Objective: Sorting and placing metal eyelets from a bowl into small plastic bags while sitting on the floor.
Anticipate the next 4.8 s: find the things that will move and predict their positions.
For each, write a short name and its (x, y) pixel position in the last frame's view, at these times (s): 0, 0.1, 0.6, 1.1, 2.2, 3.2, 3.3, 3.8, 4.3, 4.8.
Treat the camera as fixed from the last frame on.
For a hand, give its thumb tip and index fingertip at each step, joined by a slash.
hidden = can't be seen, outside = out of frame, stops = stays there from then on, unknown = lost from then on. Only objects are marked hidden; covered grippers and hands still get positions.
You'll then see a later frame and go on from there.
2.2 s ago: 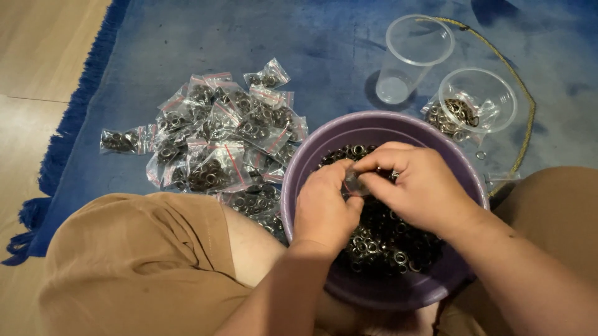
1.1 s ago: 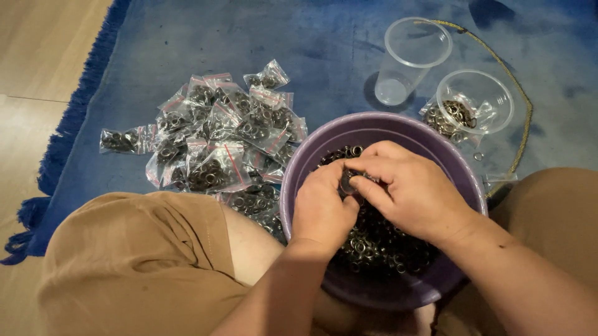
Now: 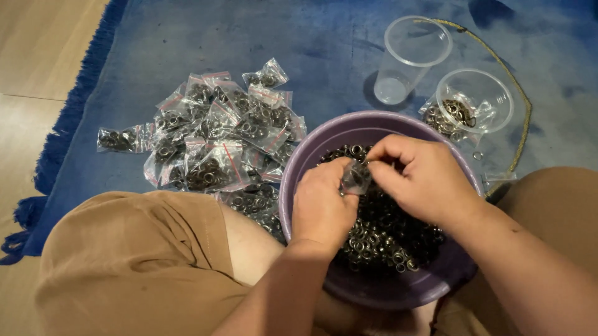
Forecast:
small clear zip bag of eyelets: (356, 178) (354, 183) (343, 170) (347, 173) (342, 165) (350, 175) (349, 176) (344, 163) (351, 172) (351, 172)
left hand: (351, 188)/(353, 163) (352, 194)/(358, 168) (345, 179)/(336, 151) (349, 180)/(340, 154) (346, 172)/(333, 145) (353, 184)/(350, 156) (352, 186)/(351, 156) (348, 171)/(335, 144) (352, 176)/(347, 155) (351, 178)/(346, 156)
right hand: (374, 166)/(368, 164) (363, 179)/(362, 177) (377, 177)/(373, 170) (379, 181)/(378, 174) (343, 219)/(343, 221) (356, 175)/(354, 164) (355, 173)/(348, 160) (342, 231)/(338, 218) (382, 167)/(383, 162) (386, 164)/(381, 151)

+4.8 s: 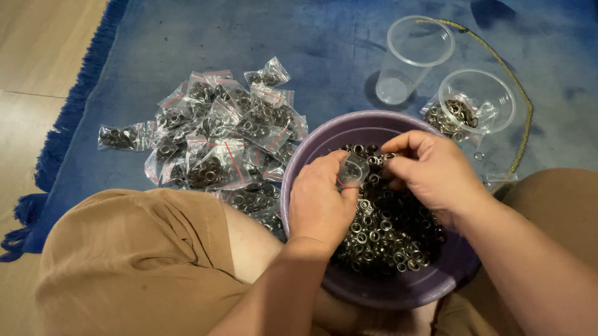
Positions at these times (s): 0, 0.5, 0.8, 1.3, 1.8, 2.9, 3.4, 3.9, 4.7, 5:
left hand: (352, 178)/(348, 155) (354, 182)/(350, 157) (357, 179)/(352, 156) (353, 181)/(347, 156) (355, 192)/(358, 159) (351, 184)/(352, 155) (351, 179)/(346, 155) (356, 182)/(352, 160) (350, 174)/(339, 147) (358, 185)/(350, 161)
right hand: (388, 164)/(382, 151) (365, 165)/(359, 157) (373, 158)/(361, 152) (373, 177)/(369, 173) (352, 177)/(345, 173) (361, 169)/(354, 160) (384, 208)/(380, 194) (386, 160)/(371, 152) (344, 222)/(339, 220) (395, 174)/(384, 164)

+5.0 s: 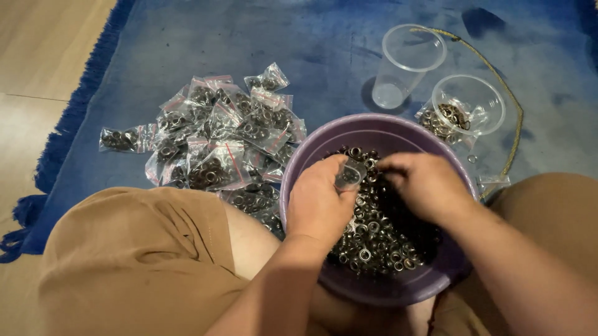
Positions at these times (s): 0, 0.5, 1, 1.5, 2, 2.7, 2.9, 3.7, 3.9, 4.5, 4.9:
small clear zip bag of eyelets: (349, 175) (352, 179) (347, 170) (348, 176) (330, 162) (342, 166) (349, 185) (360, 170) (361, 170) (358, 175) (366, 175)
left hand: (354, 186)/(346, 162) (355, 189)/(351, 165) (353, 184)/(341, 157) (354, 186)/(344, 160) (349, 170)/(337, 146) (356, 180)/(346, 147) (360, 191)/(368, 158) (358, 166)/(358, 159) (359, 167)/(359, 160) (356, 167)/(357, 168) (366, 173)/(366, 166)
right hand: (391, 175)/(379, 166) (379, 163)/(368, 143) (380, 210)/(371, 185) (378, 161)/(378, 144) (374, 152)/(368, 148) (375, 160)/(373, 150) (354, 179)/(349, 172) (385, 158)/(381, 144) (377, 167)/(371, 154) (373, 174)/(367, 161) (381, 169)/(376, 172)

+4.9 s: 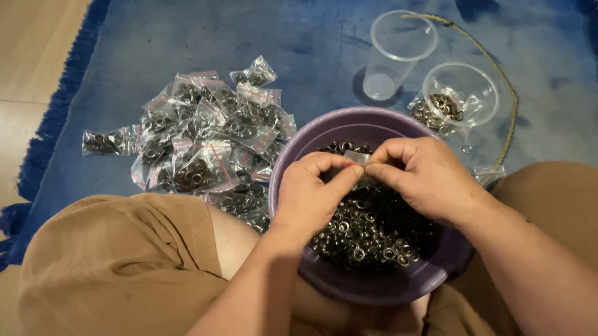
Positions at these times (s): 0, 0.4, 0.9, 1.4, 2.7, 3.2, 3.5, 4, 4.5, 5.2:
small clear zip bag of eyelets: (359, 171) (368, 177) (278, 125) stops
clear plastic cup with eyelets: (452, 102) (452, 102) (452, 102) (448, 90) (421, 87) stops
small clear zip bag: hidden hidden hidden hidden hidden (362, 180) (360, 194) (362, 184) (361, 212) (346, 189)
bunch of empty clear zip bags: hidden hidden hidden hidden (475, 159) (373, 161) (362, 155) stops
left hand: (357, 171)/(356, 164) (372, 171)/(374, 172) (289, 111)/(273, 94) (303, 123)/(288, 106) (380, 181)/(379, 161) (358, 192)/(360, 168) (354, 184)/(358, 183) (360, 185)/(355, 175) (364, 205)/(365, 203) (360, 203)/(351, 175)
right hand: (372, 166)/(367, 169) (383, 173)/(377, 175) (503, 106)/(506, 108) (457, 101)/(470, 93) (469, 165)/(464, 162) (393, 182)/(375, 184) (364, 205)/(355, 187) (364, 171)/(357, 173) (356, 184)/(351, 188) (360, 202)/(376, 204)

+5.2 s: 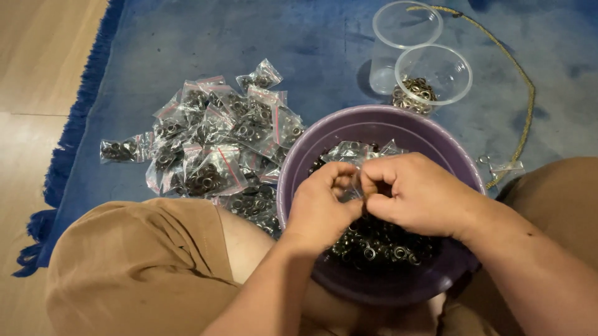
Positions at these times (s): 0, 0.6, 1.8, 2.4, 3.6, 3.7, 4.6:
small clear zip bag: (352, 189) (319, 167) (340, 186) (345, 194) (344, 187) (342, 187) (346, 190)
left hand: (368, 203)/(357, 174) (341, 171)/(326, 151) (350, 197)/(345, 178) (353, 209)/(349, 192) (349, 199)/(349, 172) (348, 198)/(347, 173) (352, 193)/(363, 164)
right hand: (366, 201)/(382, 203) (339, 215)/(324, 199) (370, 204)/(368, 197) (346, 194)/(340, 187) (376, 218)/(372, 226) (373, 227)/(369, 229) (346, 185)/(336, 174)

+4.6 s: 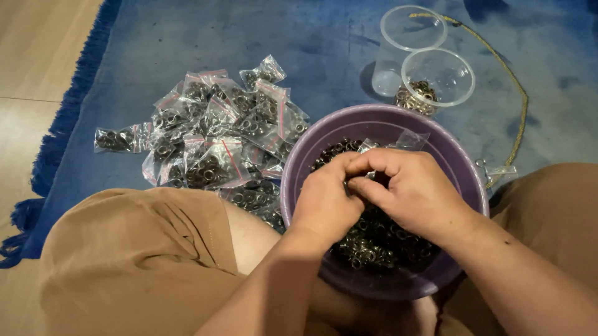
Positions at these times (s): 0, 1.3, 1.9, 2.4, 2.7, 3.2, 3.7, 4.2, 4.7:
small clear zip bag: (349, 187) (344, 172) (351, 180) (342, 170) (344, 171) (350, 177) (344, 172) (350, 175) (345, 175)
left hand: (356, 189)/(367, 162) (349, 178)/(343, 141) (352, 191)/(359, 144) (346, 174)/(342, 136) (349, 178)/(343, 139) (350, 188)/(356, 138) (351, 178)/(345, 139) (350, 188)/(351, 142) (350, 182)/(344, 141)
right hand: (351, 180)/(342, 169) (379, 177)/(374, 170) (356, 186)/(345, 173) (379, 218)/(374, 204) (373, 187)/(371, 184) (354, 180)/(347, 168) (379, 215)/(373, 220) (356, 168)/(353, 173) (368, 221)/(363, 200)

